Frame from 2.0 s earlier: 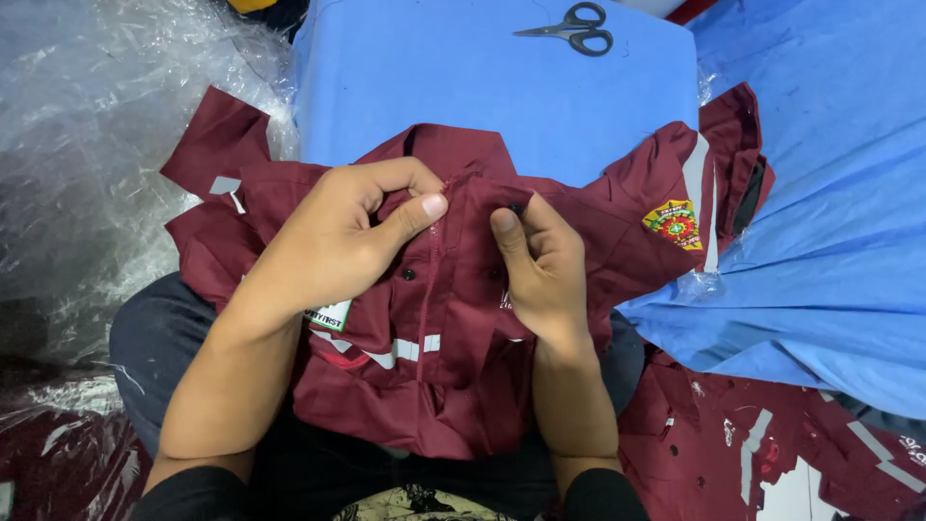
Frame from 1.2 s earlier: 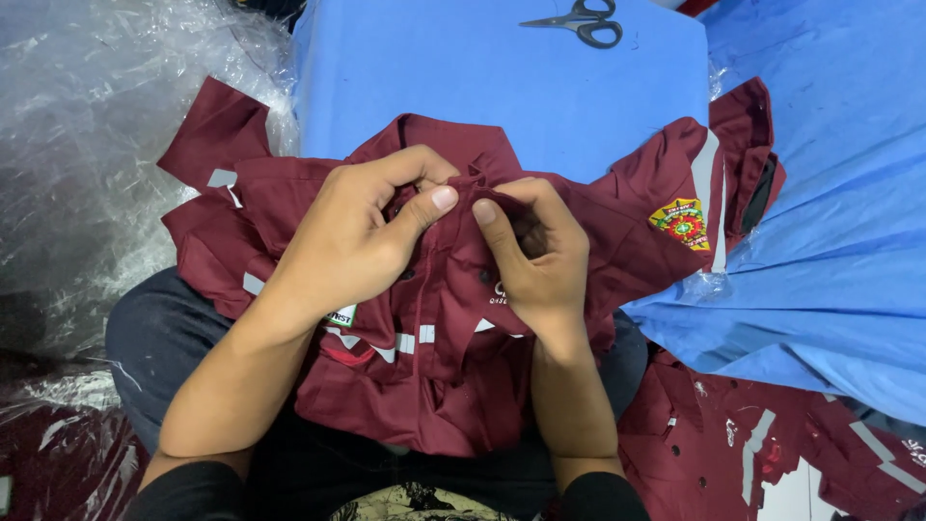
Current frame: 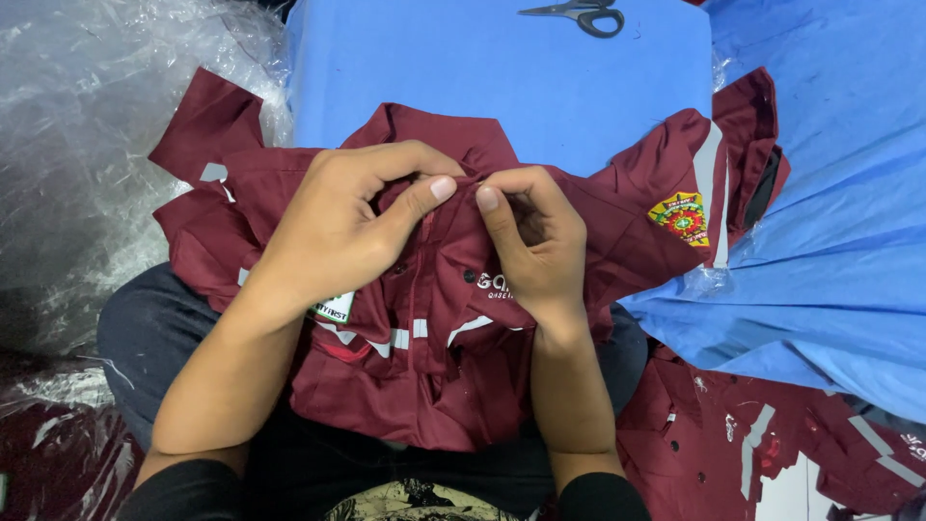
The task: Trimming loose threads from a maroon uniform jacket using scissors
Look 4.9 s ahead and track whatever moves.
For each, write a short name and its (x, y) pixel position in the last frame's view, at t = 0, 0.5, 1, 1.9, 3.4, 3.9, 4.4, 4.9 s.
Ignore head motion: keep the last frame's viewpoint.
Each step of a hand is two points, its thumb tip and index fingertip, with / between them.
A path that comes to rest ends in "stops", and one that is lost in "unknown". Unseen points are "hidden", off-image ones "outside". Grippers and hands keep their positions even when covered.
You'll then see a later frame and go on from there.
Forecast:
left hand: (452, 179)/(465, 188) (446, 171)/(458, 159) (441, 211)/(433, 231) (431, 191)/(417, 220) (435, 188)/(429, 203) (436, 190)/(422, 213) (419, 202)/(416, 215) (439, 193)/(435, 208)
right hand: (487, 191)/(481, 198) (492, 186)/(508, 174) (503, 190)/(521, 183) (487, 202)/(505, 195) stops

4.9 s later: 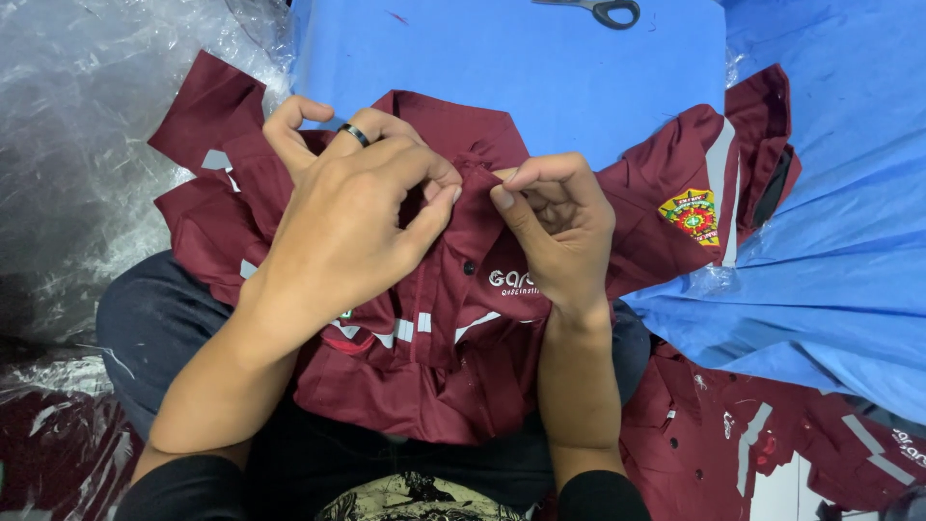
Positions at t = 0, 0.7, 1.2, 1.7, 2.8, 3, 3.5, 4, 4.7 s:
left hand: (451, 184)/(446, 199) (439, 186)/(437, 200) (443, 181)/(428, 204) (168, 64)/(209, 80) (442, 175)/(433, 200) (436, 182)/(424, 199) (448, 176)/(442, 193) (447, 180)/(446, 182) (342, 71)/(317, 31)

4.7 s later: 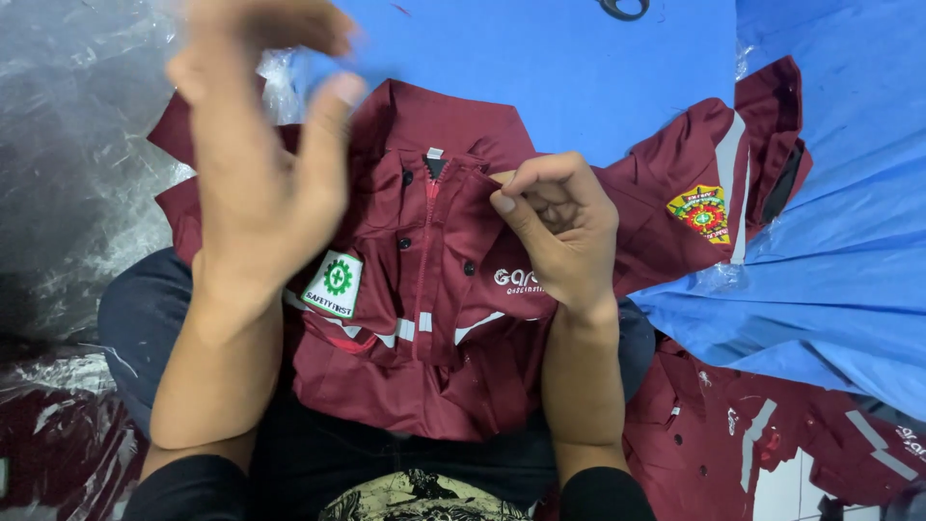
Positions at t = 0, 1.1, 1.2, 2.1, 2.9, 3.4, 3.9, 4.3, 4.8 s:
black-handled scissors: (621, 6) (621, 6) (621, 6) (621, 6) (621, 6) (621, 6) (621, 6) outside (573, 44)
left hand: (345, 69)/(320, 27) (448, 149)/(458, 156) (416, 119)/(430, 139) (468, 148)/(460, 161) (461, 179)/(469, 155) (461, 203)/(442, 205) (445, 154)/(455, 151) (453, 163)/(458, 155) (454, 152)/(449, 161)
right hand: (499, 198)/(516, 188) (498, 197)/(517, 188) (498, 197)/(517, 188) (502, 195)/(519, 189) (503, 194)/(521, 186) (488, 185)/(519, 180) (588, 148)/(598, 153) (609, 61)/(600, 21) (588, 66)/(603, 46)

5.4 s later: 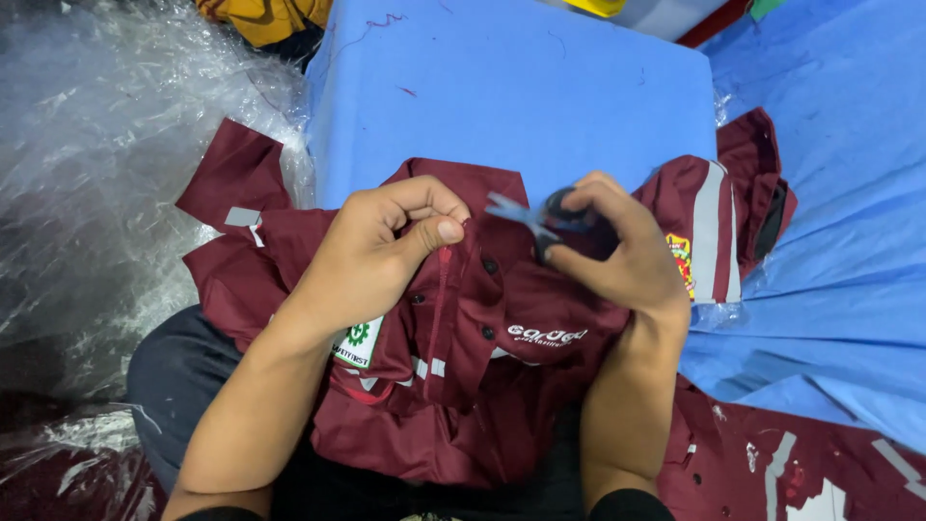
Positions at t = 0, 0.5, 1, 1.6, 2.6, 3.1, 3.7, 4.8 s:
left hand: (460, 222)/(458, 238) (463, 217)/(465, 230) (468, 220)/(467, 236) (470, 221)/(468, 237) (467, 222)/(477, 243) (471, 230)/(477, 244) (461, 226)/(472, 242) (464, 224)/(469, 241)

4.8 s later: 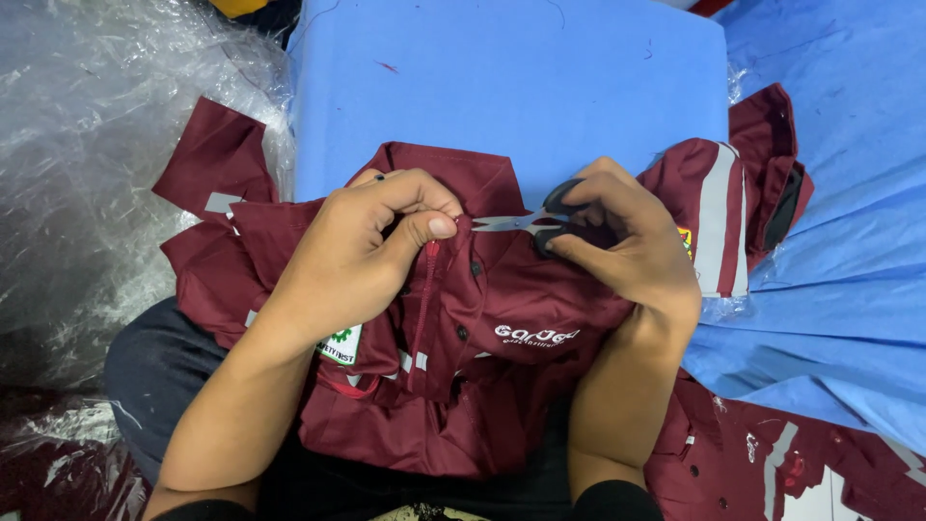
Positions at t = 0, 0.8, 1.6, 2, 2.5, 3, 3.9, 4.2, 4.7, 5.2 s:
left hand: (446, 216)/(451, 235) (450, 220)/(456, 233) (443, 215)/(460, 236) (442, 215)/(454, 234) (446, 214)/(456, 233) (437, 213)/(455, 233) (470, 258)/(463, 234) (463, 250)/(461, 237) stops

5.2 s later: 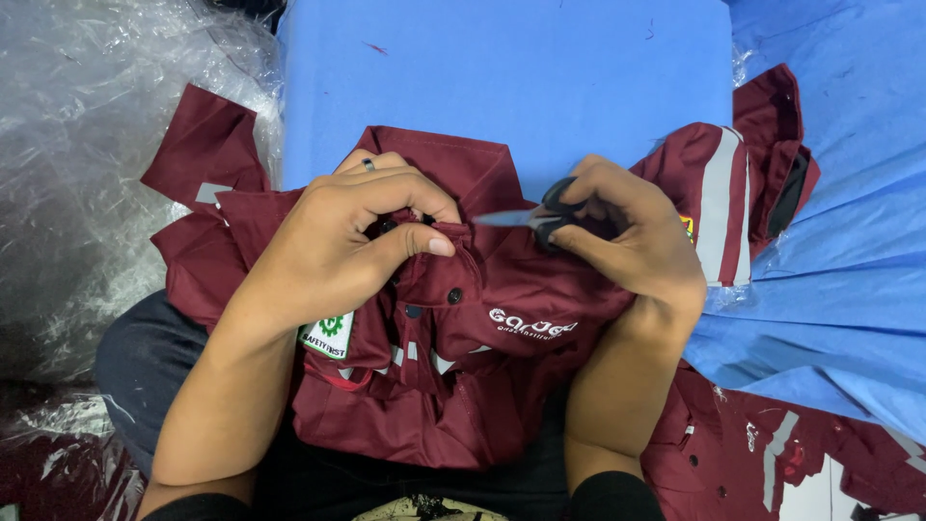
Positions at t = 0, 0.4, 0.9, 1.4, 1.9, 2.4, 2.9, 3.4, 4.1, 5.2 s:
black-handled scissors: (531, 219) (533, 224) (528, 230) (531, 225) (530, 225) (531, 217) (525, 217) (522, 213) (548, 183) (530, 120)
left hand: (452, 242)/(452, 234) (448, 239)/(450, 238) (452, 241)/(457, 235) (457, 247)/(452, 239) (458, 251)/(451, 240) (452, 237)/(450, 230) (446, 224)/(450, 226) (448, 217)/(452, 219) (459, 234)/(455, 223) (458, 198)/(427, 206)
right hand: (550, 227)/(564, 211) (554, 237)/(568, 212) (552, 241)/(560, 217) (554, 242)/(568, 216) (551, 240)/(565, 213) (551, 232)/(571, 205) (542, 232)/(562, 207) (541, 224)/(559, 208) (554, 202)/(579, 185) (450, 252)/(477, 231)

